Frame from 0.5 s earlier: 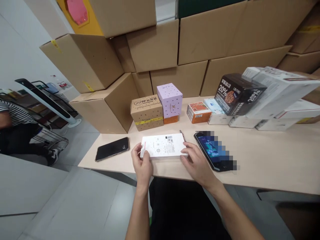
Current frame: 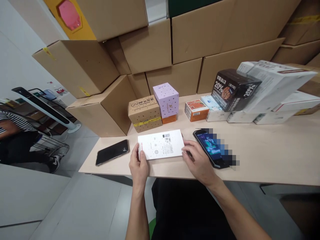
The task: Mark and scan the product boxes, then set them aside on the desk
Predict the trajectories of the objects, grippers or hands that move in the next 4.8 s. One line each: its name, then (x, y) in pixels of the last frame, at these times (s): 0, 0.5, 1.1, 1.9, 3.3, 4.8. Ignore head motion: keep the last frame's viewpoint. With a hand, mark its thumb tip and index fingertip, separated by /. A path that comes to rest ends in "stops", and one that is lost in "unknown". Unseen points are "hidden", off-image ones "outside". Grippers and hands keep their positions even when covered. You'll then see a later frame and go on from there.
flat white power bank box: (161, 145) (158, 146) (162, 146) (167, 149) (163, 146) (156, 149)
black and clear pen: hidden hidden (190, 133) (198, 130) (183, 139) (193, 145)
left hand: (143, 151)/(138, 144) (143, 156)/(128, 144) (147, 157)/(144, 152) (147, 160)/(155, 159) (173, 161)/(176, 153) (172, 162)/(176, 155)
right hand: (185, 152)/(182, 150) (188, 146)/(185, 139) (193, 142)/(192, 140) (185, 133)/(186, 133) (175, 139)/(174, 142) (205, 148)/(212, 137)

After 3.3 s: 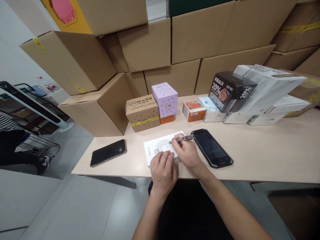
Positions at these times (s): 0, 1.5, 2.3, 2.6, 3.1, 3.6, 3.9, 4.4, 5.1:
flat white power bank box: (162, 146) (155, 149) stops
black and clear pen: (182, 139) (189, 147) stops
rugged black handheld scanner: (212, 148) (206, 144) (207, 145) (182, 149) (178, 150) (178, 150) (178, 151) (178, 151) (182, 151)
left hand: (171, 161)/(174, 153) (170, 162)/(175, 155) (172, 161)/(174, 155) (171, 161)/(171, 151) (170, 161)/(168, 147) (169, 162)/(168, 147) (169, 162)/(168, 147) (169, 161)/(166, 147) (169, 162)/(168, 151)
right hand: (174, 139)/(173, 142) (203, 148)/(210, 137) (202, 154)/(220, 138) (181, 159)/(194, 141) (178, 161)/(190, 144) (178, 162)/(190, 144) (178, 162)/(189, 144) (177, 162)/(190, 144) (182, 160)/(196, 141)

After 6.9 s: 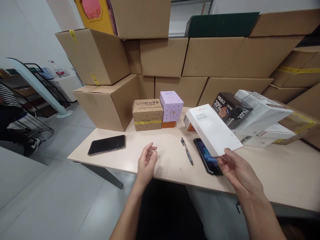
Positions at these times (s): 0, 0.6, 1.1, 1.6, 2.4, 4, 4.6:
flat white power bank box: (213, 129) (206, 115) stops
black and clear pen: (187, 151) (187, 151) (187, 151) (187, 151) hidden hidden (187, 143)
purple patterned box: (171, 106) (171, 106) (169, 104) (187, 111) (162, 145) (163, 148) (166, 148)
left hand: (155, 151)/(152, 144) (156, 154)/(154, 145) (158, 155)/(156, 147) (155, 153)/(152, 146) (139, 149)/(142, 144) unknown
right hand: (222, 149)/(222, 147) (207, 126)/(210, 127) (163, 108)/(175, 95) (191, 119)/(202, 101) (175, 160)/(182, 138) (182, 151)/(181, 142) (190, 145)/(186, 144)

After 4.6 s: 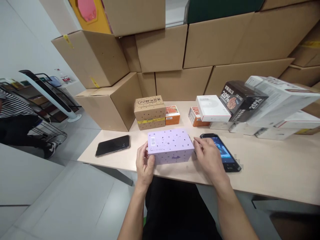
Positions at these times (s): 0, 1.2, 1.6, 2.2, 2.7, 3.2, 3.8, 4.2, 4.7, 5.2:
black and clear pen: (191, 141) (186, 127) (182, 129) (202, 127) (192, 139) (192, 157) stops
rugged black handheld scanner: (222, 152) (222, 152) (222, 152) (222, 152) (222, 152) (214, 147) (216, 152) (195, 148) (174, 146) (173, 147)
purple patterned box: (170, 147) (169, 145) (168, 145) (170, 145) (171, 144) (171, 144) (171, 143) (168, 142) (161, 141) (161, 140)
left hand: (152, 155)/(147, 142) (154, 154)/(154, 146) (154, 154)/(154, 146) (158, 155)/(154, 146) (161, 153)/(154, 145) (162, 152)/(155, 144) (164, 157)/(162, 147) (166, 155)/(166, 145) (166, 155)/(163, 140) (166, 157)/(165, 140)
right hand: (195, 142)/(192, 141) (174, 131)/(172, 136) (172, 131)/(171, 138) (185, 125)/(182, 130) (193, 150)/(192, 149) (203, 152)/(211, 144) (211, 157)/(229, 146) (188, 157)/(210, 138) (176, 156)/(191, 138) (176, 157)/(191, 138)

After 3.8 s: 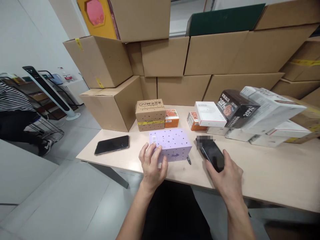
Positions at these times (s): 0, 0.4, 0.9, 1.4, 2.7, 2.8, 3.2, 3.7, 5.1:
rugged black handheld scanner: (211, 154) (192, 146) (173, 144) (172, 144) (184, 146) (199, 147) (214, 156) (217, 153) (217, 153)
purple patterned box: (170, 145) (166, 144) (159, 142) (159, 142) (166, 145) (169, 145) (170, 144) (169, 144) (228, 127)
small orange box with colorful front: (171, 119) (171, 119) (171, 119) (171, 119) (171, 119) (171, 119) (171, 119) (171, 119) (176, 124)
left hand: (162, 157)/(161, 147) (164, 156)/(165, 145) (164, 156)/(163, 141) (164, 158)/(164, 140) (163, 158)/(161, 144) (162, 158)/(162, 145) (163, 157)/(164, 145) (157, 155)/(148, 142) (184, 137)/(182, 125)
right hand: (207, 160)/(224, 150) (185, 158)/(206, 141) (174, 157)/(189, 140) (174, 157)/(189, 140) (185, 156)/(205, 139) (194, 155)/(218, 140) (210, 160)/(228, 151) (190, 154)/(198, 130) (230, 143)/(261, 131)

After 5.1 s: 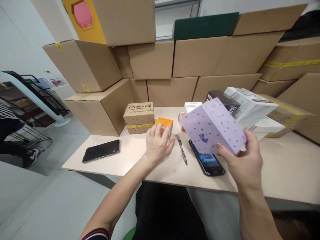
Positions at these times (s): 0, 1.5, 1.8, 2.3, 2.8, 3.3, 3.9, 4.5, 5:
purple patterned box: (213, 127) (172, 118) stops
small orange box with colorful front: (165, 127) (154, 143) (158, 148) (157, 152) (152, 145) (155, 146) (156, 144) (160, 145) (160, 145)
left hand: (173, 139)/(171, 127) (157, 155)/(144, 136) (159, 161)/(147, 139) (152, 154)/(151, 141) (144, 152)/(144, 142) (142, 149)/(144, 143) (140, 147)/(143, 145) (147, 149)/(148, 144) (151, 153)/(150, 144)
right hand: (214, 142)/(242, 130) (161, 151)/(167, 138) (160, 153)/(170, 138) (166, 149)/(166, 142) (153, 163)/(161, 144) (156, 157)/(165, 141) (158, 148)/(165, 141) (164, 148)/(165, 148) (180, 152)/(183, 153)

